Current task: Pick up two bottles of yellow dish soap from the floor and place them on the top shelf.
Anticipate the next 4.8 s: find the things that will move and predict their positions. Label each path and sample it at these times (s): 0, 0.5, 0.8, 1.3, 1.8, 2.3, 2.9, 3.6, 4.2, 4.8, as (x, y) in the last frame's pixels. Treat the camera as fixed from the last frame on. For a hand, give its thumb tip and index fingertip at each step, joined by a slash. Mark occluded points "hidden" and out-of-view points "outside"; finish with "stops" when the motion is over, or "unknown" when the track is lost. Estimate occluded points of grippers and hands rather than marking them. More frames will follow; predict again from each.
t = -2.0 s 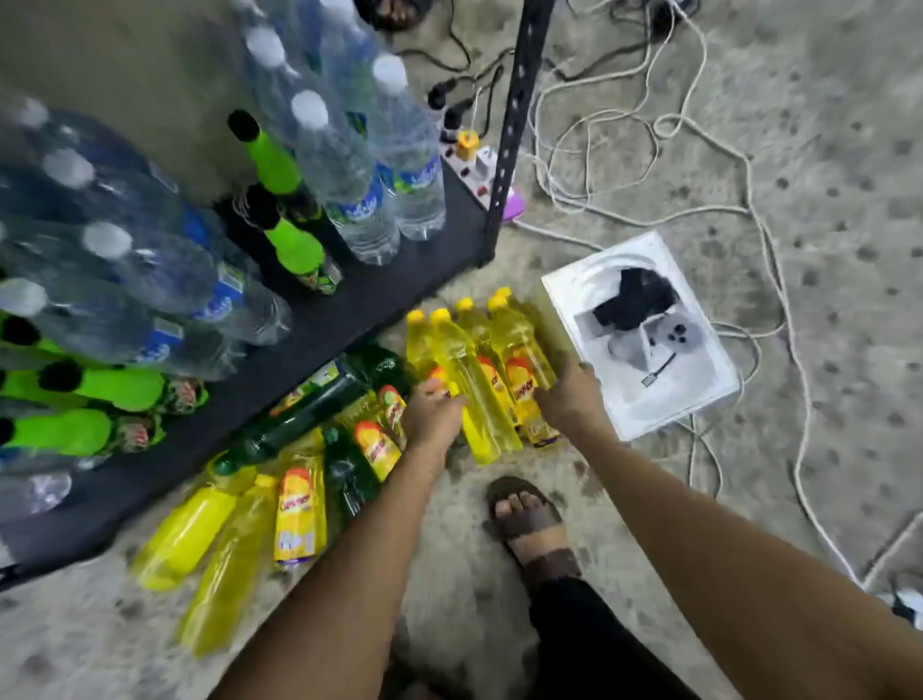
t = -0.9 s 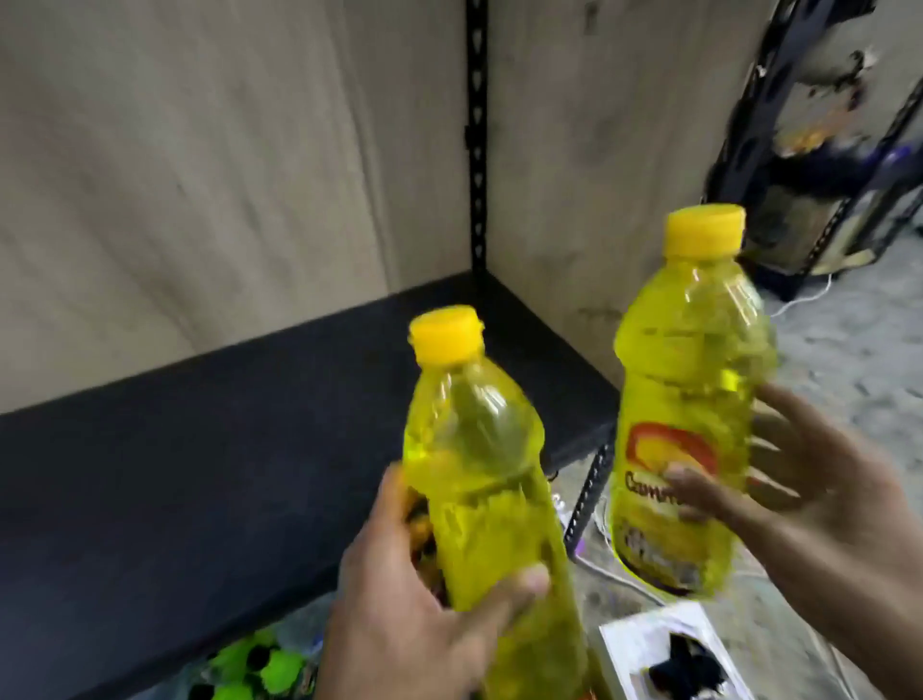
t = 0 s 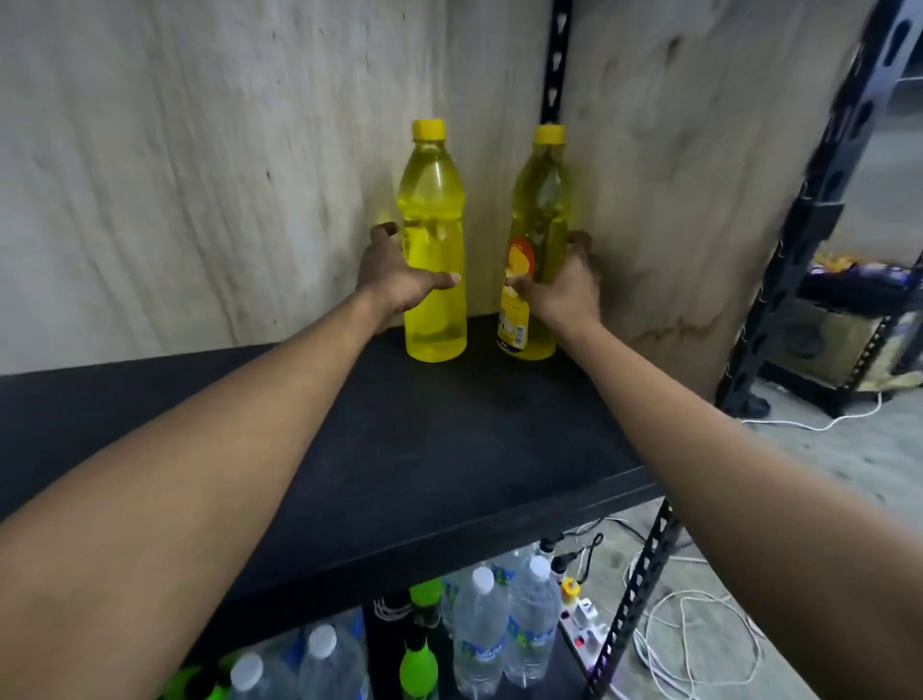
yellow dish soap bottle: (433, 245) (420, 221) stops
yellow dish soap bottle: (537, 245) (517, 254) stops
yellow dish soap bottle: outside outside outside outside outside (534, 680) (437, 212) (449, 256) hidden hidden
yellow dish soap bottle: outside outside outside outside outside (686, 648) (557, 248) (556, 240) stops
left hand: (458, 281)/(391, 235) (466, 682)/(471, 646) outside outside outside outside (514, 193)/(423, 125) (480, 317)/(403, 217) outside outside
right hand: (515, 276)/(571, 238) (608, 657)/(608, 651) outside outside outside outside (558, 278)/(629, 238) (621, 391)/(688, 324) outside outside

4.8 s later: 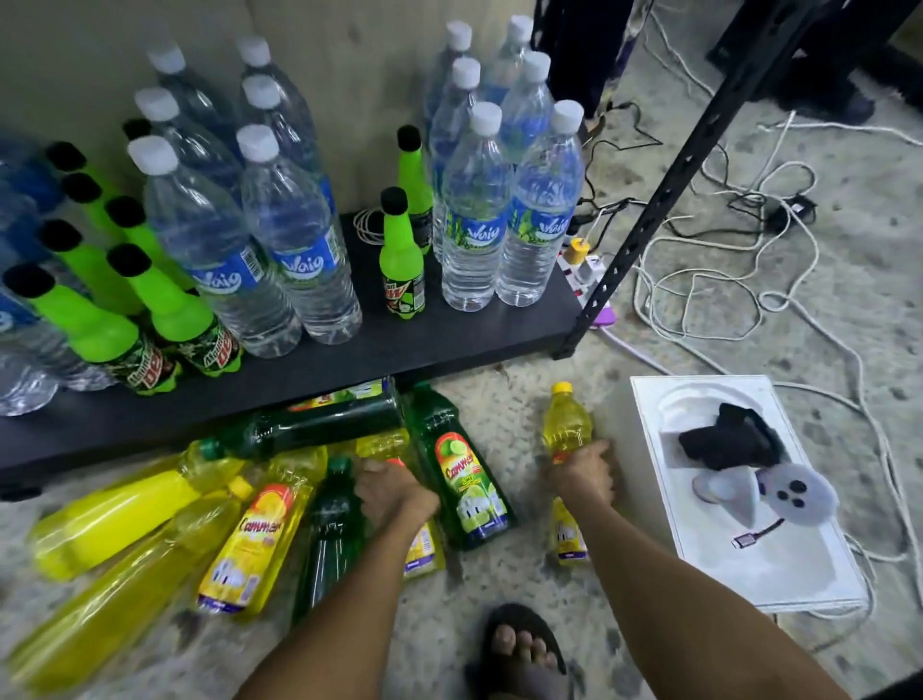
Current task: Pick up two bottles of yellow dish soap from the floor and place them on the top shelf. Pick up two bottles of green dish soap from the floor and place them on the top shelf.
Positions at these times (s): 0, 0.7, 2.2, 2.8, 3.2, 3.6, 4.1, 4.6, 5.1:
yellow dish soap bottle: (404, 508) (392, 538) hidden hidden hidden hidden hidden hidden hidden
yellow dish soap bottle: (568, 473) (579, 335) outside hidden hidden hidden outside stops
green dish soap bottle: (306, 421) (306, 421) (306, 421) (306, 421) (335, 424) (331, 441) (186, 321) hidden hidden
green dish soap bottle: (457, 468) (457, 468) (457, 468) (457, 468) (457, 473) (476, 483) (537, 339) hidden hidden
left hand: (426, 503)/(363, 472) (413, 608)/(411, 567) unknown
right hand: (539, 462)/(595, 452) (557, 353)/(613, 307) unknown

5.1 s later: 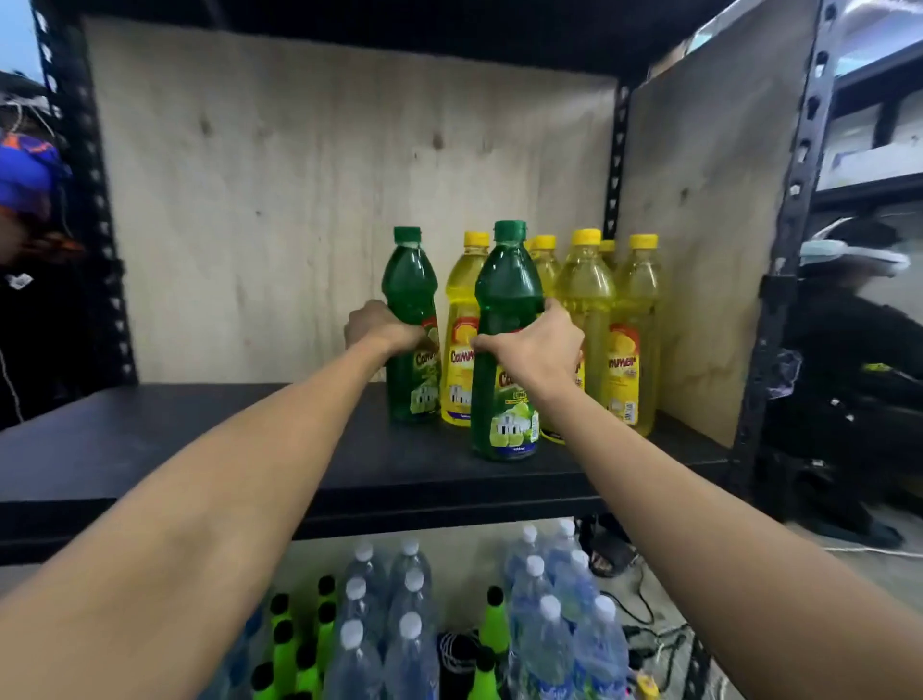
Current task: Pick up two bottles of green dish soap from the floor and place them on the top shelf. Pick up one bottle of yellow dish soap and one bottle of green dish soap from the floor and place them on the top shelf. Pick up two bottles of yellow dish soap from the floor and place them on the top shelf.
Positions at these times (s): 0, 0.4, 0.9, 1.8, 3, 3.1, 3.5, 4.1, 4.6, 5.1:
green dish soap bottle: (411, 326) (416, 327) (392, 295) stops
yellow dish soap bottle: outside outside outside outside (424, 310) (416, 302) (427, 337) (404, 346) stops
green dish soap bottle: outside outside outside outside (702, 326) (689, 322) (683, 346) stops
left hand: (440, 335)/(403, 331) (424, 364)/(389, 345) outside outside (473, 332)/(411, 279) (462, 323)/(401, 275) (465, 348)/(414, 313) (288, 611)/(303, 560) outside outside
right hand: (467, 329)/(522, 312) (475, 344)/(548, 314) outside outside (663, 325)/(727, 283) (651, 322)/(715, 282) (646, 342)/(714, 306) (480, 687)/(504, 633) outside outside

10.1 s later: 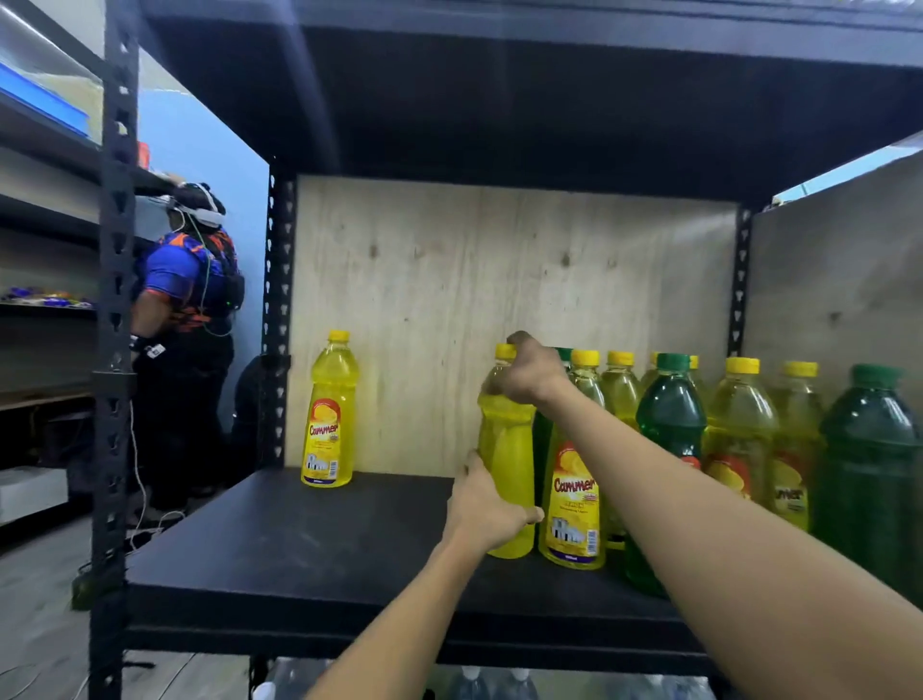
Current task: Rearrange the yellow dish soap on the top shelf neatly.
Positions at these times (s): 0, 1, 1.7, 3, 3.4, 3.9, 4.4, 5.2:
yellow dish soap bottle: (740, 455) (740, 455) (740, 455) (740, 455) (740, 455) (740, 455) (740, 455) (753, 474)
yellow dish soap bottle: (577, 462) (577, 462) (577, 462) (522, 443) (323, 425) (265, 442) stops
yellow dish soap bottle: (506, 452) (326, 411) (299, 420) (310, 421) stops
left hand: (546, 510)/(473, 448) (366, 469)/(300, 422) (334, 480)/(297, 465) (566, 512)/(510, 471) (343, 495)/(281, 424) (285, 514)/(232, 445) (359, 493)/(365, 428) (768, 541)/(762, 508)
right hand: (482, 385)/(511, 345) (295, 356)/(351, 332) (268, 376)/(340, 343) (483, 397)/(513, 360) (294, 358)/(343, 340) (226, 373)/(277, 363) (453, 386)/(458, 365) (720, 413)/(760, 396)

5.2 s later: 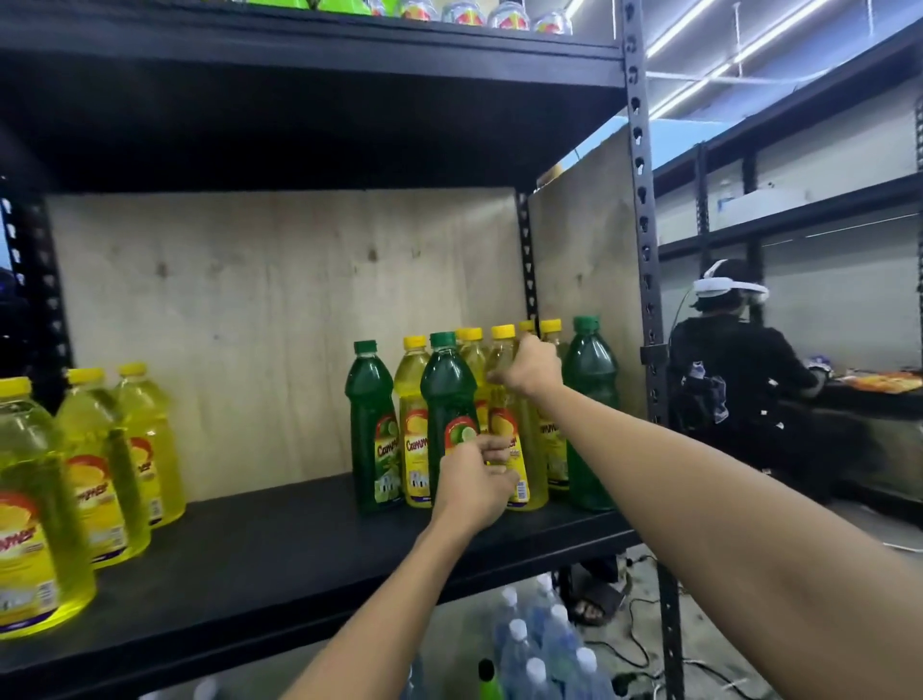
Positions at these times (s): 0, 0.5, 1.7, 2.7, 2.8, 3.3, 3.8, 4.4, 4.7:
yellow dish soap bottle: (414, 423) (414, 423) (414, 423) (414, 423) (414, 423) (410, 429) (384, 430) (242, 437) (225, 447)
yellow dish soap bottle: (513, 419) (533, 412) (248, 430) stops
left hand: (513, 470)/(511, 445) (584, 487)/(491, 436) (284, 466)/(238, 454) (403, 435)/(395, 415) (410, 438)/(398, 415) (420, 453)/(391, 416) (415, 456)/(367, 422) (286, 467)/(236, 427) (262, 473)/(215, 436)
right hand: (484, 375)/(517, 354) (489, 359)/(520, 312) (229, 392)/(254, 365) (381, 347)/(378, 326) (383, 362)/(388, 328) (375, 380)/(394, 344) (359, 390)/(362, 358) (214, 386)/(232, 350) (185, 395)/(213, 362)

